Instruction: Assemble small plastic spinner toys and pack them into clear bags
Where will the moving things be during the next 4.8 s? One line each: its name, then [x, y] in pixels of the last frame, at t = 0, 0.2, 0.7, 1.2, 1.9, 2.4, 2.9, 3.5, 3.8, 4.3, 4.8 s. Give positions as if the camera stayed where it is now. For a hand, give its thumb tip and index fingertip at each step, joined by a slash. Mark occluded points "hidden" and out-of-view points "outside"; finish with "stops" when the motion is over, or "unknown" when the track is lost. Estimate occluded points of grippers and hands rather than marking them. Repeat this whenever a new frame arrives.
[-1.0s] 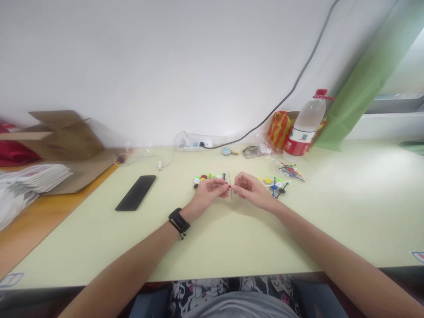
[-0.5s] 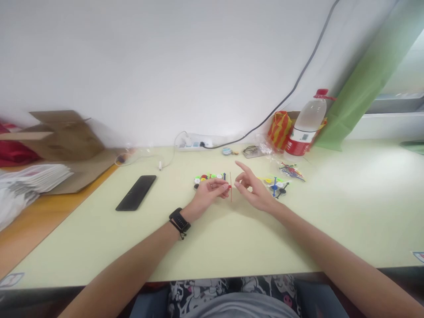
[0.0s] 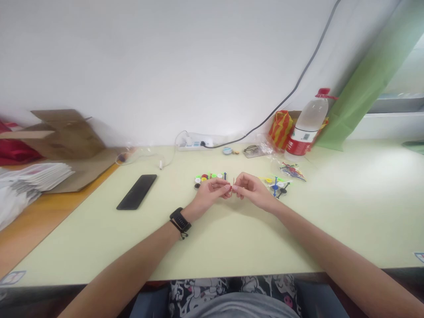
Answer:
red arrow spinner: [231, 187] [231, 187] [230, 186] [231, 187] [232, 187] [229, 185] [231, 186] [237, 195] [237, 194] [232, 204] [234, 200]
green arrow spinner: [281, 179] [281, 179] [281, 179] [281, 179] [281, 179] [281, 179] [281, 179] [278, 172] [270, 174] [261, 177] [254, 180]
yellow arrow spinner: [269, 181] [269, 181] [269, 181] [269, 181] [269, 181] [269, 181] [269, 181] [266, 176] [259, 177] [254, 181] [253, 184]
blue arrow spinner: [276, 187] [276, 187] [276, 187] [276, 187] [276, 187] [276, 187] [276, 187] [273, 184] [267, 184] [262, 192] [261, 194]
white arrow spinner: [281, 184] [281, 184] [281, 184] [281, 184] [281, 184] [281, 184] [281, 184] [271, 188] [266, 189] [259, 192] [257, 196]
black arrow spinner: [283, 190] [283, 190] [283, 190] [283, 190] [283, 190] [283, 190] [283, 190] [279, 190] [273, 186] [272, 189] [270, 189]
left hand: [232, 188]/[230, 187] [231, 187]/[231, 187] [229, 186]/[228, 185] [231, 187]/[230, 186] [232, 188]/[231, 186] [229, 184]/[227, 183] [232, 188]/[231, 186] [235, 198]/[235, 195] [236, 202]/[242, 200] [232, 208]/[237, 207] [238, 206]/[240, 201]
right hand: [233, 189]/[237, 189] [234, 187]/[235, 186] [242, 177]/[255, 197] [233, 191]/[233, 185] [234, 187]/[235, 185] [245, 174]/[245, 195] [233, 190]/[233, 187] [265, 175]/[265, 173] [264, 189]/[259, 186] [263, 187]/[259, 178] [260, 189]/[255, 190]

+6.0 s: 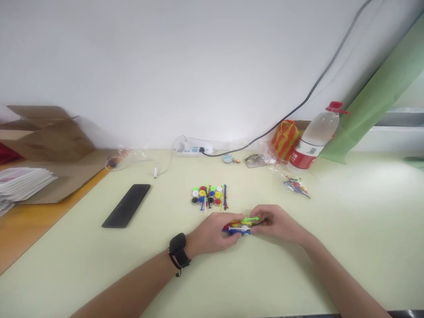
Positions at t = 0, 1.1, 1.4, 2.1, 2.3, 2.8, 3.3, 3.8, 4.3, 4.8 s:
clear plastic bag: hidden [271, 157] [270, 157] [246, 174] [238, 178] [232, 176] [240, 177] [242, 182] [231, 162] [232, 157]
left hand: [240, 236]/[248, 220] [244, 185]/[245, 169] [223, 185]/[224, 174] [238, 174]/[236, 176] [228, 178]/[225, 179] [225, 167]/[220, 172] [234, 172]/[230, 175] [242, 174]/[239, 176] [216, 146]/[213, 148] [215, 147]/[216, 152]
right hand: [252, 231]/[252, 223] [262, 171]/[264, 164] [261, 171]/[264, 163] [254, 168]/[252, 165] [254, 163]/[253, 163] [248, 169]/[256, 179] [250, 170]/[257, 178] [237, 168]/[239, 171] [249, 163]/[245, 154] [249, 158]/[256, 148]

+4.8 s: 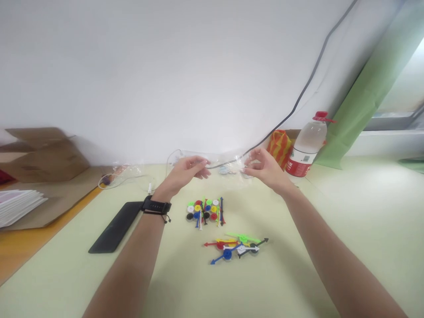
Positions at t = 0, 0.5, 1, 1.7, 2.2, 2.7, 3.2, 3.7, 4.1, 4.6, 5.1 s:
green arrow spinner: [242, 238] [242, 238] [242, 238] [242, 238] [242, 238] [242, 238] [242, 238] [242, 238] [245, 238] [248, 192] [245, 169]
clear plastic bag: [227, 170] [230, 163] [238, 169] [240, 173] [239, 175] [242, 175] [232, 175] [211, 176] [210, 178] [213, 186] [215, 193]
left hand: [209, 161]/[210, 165] [212, 158]/[216, 160] [223, 161]/[229, 161] [228, 161]/[233, 166] [224, 159]/[230, 162] [250, 205]/[255, 164] [237, 195]/[244, 167] [216, 182]/[217, 165] [215, 175]/[227, 172] [213, 180]/[230, 179] [218, 179]/[233, 183]
right hand: [243, 170]/[249, 159] [247, 157]/[243, 163] [250, 177]/[228, 167] [254, 190]/[222, 172] [252, 188]/[218, 175] [260, 147]/[226, 174] [245, 157]/[233, 177] [242, 227]/[243, 226] [237, 246]/[239, 238] [255, 189]/[252, 192] [256, 163]/[254, 164]

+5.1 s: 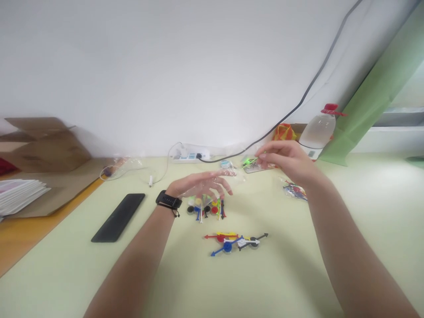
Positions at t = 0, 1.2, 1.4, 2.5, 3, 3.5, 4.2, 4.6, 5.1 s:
red arrow spinner: [221, 238] [221, 238] [221, 238] [221, 238] [221, 238] [229, 227] [258, 140] [240, 161] [247, 155]
green arrow spinner: [247, 163] [203, 225] [198, 231] [215, 196] hidden hidden [237, 194] stops
yellow arrow spinner: [231, 236] [231, 236] [231, 236] [231, 236] [229, 238] [239, 228] [262, 145] [244, 167] [235, 190]
clear plastic bag: [215, 186] [211, 228] [211, 229] [217, 178] [231, 187] [234, 184] [236, 186] stops
left hand: [218, 173]/[235, 177] [231, 173]/[246, 178] [235, 184]/[243, 192] [212, 161]/[210, 165] [244, 177]/[248, 171] [239, 178]/[245, 181] [241, 179]/[244, 182] stops
right hand: [260, 157]/[257, 157] [244, 188]/[240, 192] [244, 200]/[239, 202] [244, 230]/[244, 226] [228, 256]/[235, 241] [239, 234]/[247, 231] [253, 151]/[257, 155] [244, 169]/[248, 174] [250, 164]/[250, 167]

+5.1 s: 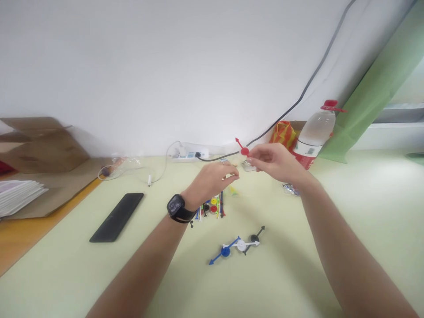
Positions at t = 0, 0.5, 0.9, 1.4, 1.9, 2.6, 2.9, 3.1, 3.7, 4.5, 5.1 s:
red arrow spinner: [245, 152] [255, 167] [245, 169] [248, 177] [238, 193] [238, 193] [238, 194] [239, 194] [239, 193] [240, 192] [245, 194]
green arrow spinner: [233, 193] [233, 193] [235, 196] [236, 196] [235, 196] [234, 197] [233, 197] [234, 197] [235, 197] [236, 196] [232, 207]
blue arrow spinner: [225, 252] [225, 252] [225, 252] [225, 252] [225, 252] [218, 236] [253, 161] [253, 166] [249, 175] [245, 189] [253, 190]
left hand: [237, 177]/[239, 180] [240, 178]/[242, 182] [243, 181]/[245, 185] [239, 179]/[241, 185] [237, 178]/[240, 185] [236, 179]/[235, 189] [238, 179]/[238, 186] [237, 179]/[241, 186] [237, 178]/[240, 184] [238, 177]/[242, 180] [253, 202]/[251, 191]
right hand: [248, 162]/[248, 164] [255, 163]/[255, 167] [247, 164]/[244, 167] [252, 174]/[245, 171] [241, 247]/[235, 240] [223, 249]/[229, 253] [260, 162]/[261, 164] [257, 166]/[256, 169] [255, 179]/[255, 182] [253, 183]/[254, 185] [256, 166]/[251, 165]

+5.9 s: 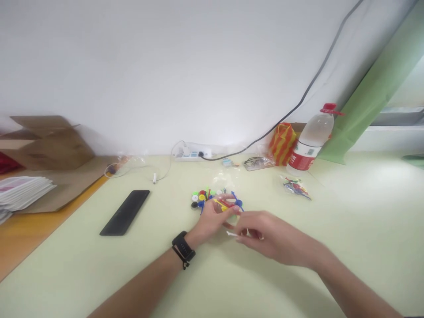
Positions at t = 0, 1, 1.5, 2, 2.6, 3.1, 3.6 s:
red arrow spinner: [233, 206] [239, 219] [239, 219] [239, 219] [231, 209] [225, 202] [224, 200]
green arrow spinner: [232, 218] hidden hidden [233, 224] [228, 216] [224, 210] [225, 209]
yellow arrow spinner: [225, 207] [230, 217] [231, 218] [231, 219] [230, 223] [208, 202] [209, 201]
blue arrow spinner: [238, 203] [246, 216] [246, 217] [246, 217] [236, 204] [228, 195] [226, 191]
white arrow spinner: [246, 234] [248, 192] [243, 200] [238, 211] [239, 219] [214, 196] [214, 194]
clear plastic bag: [228, 195] [237, 208] [237, 209] [237, 210] [236, 218] [214, 192] [213, 192]
left hand: [240, 208]/[235, 197] [249, 227]/[246, 210] [250, 226]/[247, 212] [251, 227]/[249, 213] [252, 230]/[251, 217] [228, 195]/[223, 193] [227, 194]/[219, 189]
right hand: [241, 237]/[246, 245] [250, 189]/[256, 196] [254, 198]/[264, 201] [240, 194]/[260, 206] unknown

